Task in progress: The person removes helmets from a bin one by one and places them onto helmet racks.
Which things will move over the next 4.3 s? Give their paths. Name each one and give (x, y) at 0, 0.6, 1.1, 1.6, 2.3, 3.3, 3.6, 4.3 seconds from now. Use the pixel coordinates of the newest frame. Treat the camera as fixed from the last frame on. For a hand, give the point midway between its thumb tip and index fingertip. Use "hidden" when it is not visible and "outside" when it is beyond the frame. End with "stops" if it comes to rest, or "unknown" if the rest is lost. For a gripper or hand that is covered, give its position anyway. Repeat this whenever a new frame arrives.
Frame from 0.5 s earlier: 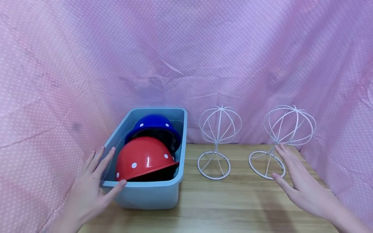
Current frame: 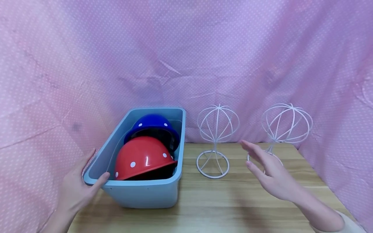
blue hard hat: (152, 126) (152, 126) (152, 126) (152, 126) (151, 124) (147, 118) (147, 118) (141, 114)
left hand: (98, 161) (92, 165) (92, 164) (93, 166) (93, 166) (95, 165) (96, 168) (104, 170)
right hand: (244, 152) (189, 143) (170, 134) (160, 130) (157, 127) (154, 128) (158, 130) (157, 127)

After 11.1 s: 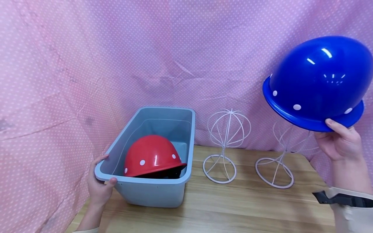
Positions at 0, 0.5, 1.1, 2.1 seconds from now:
blue hard hat: (319, 83) (321, 92) (324, 101) (317, 111)
right hand: (332, 111) (333, 120) (336, 128) (334, 137)

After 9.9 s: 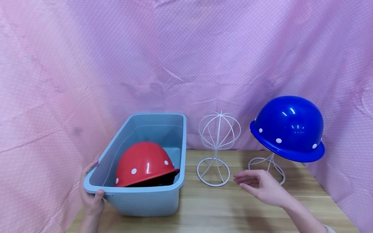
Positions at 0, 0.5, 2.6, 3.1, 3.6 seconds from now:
right hand: (238, 184) (231, 183) (166, 170) (156, 174) (154, 166)

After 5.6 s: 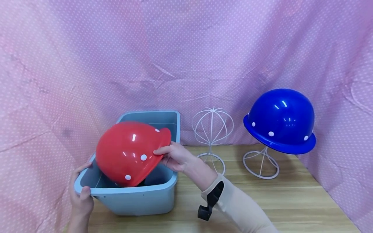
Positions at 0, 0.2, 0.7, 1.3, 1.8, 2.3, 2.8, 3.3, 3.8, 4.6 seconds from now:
red hard hat: (132, 153) (131, 148) (134, 127) (146, 114) (161, 104) (179, 93) (194, 87) (210, 88) (213, 90) (211, 96)
right hand: (148, 146) (150, 143) (159, 137) (167, 130) (176, 124) (189, 116) (201, 113) (208, 112) (212, 113) (215, 114)

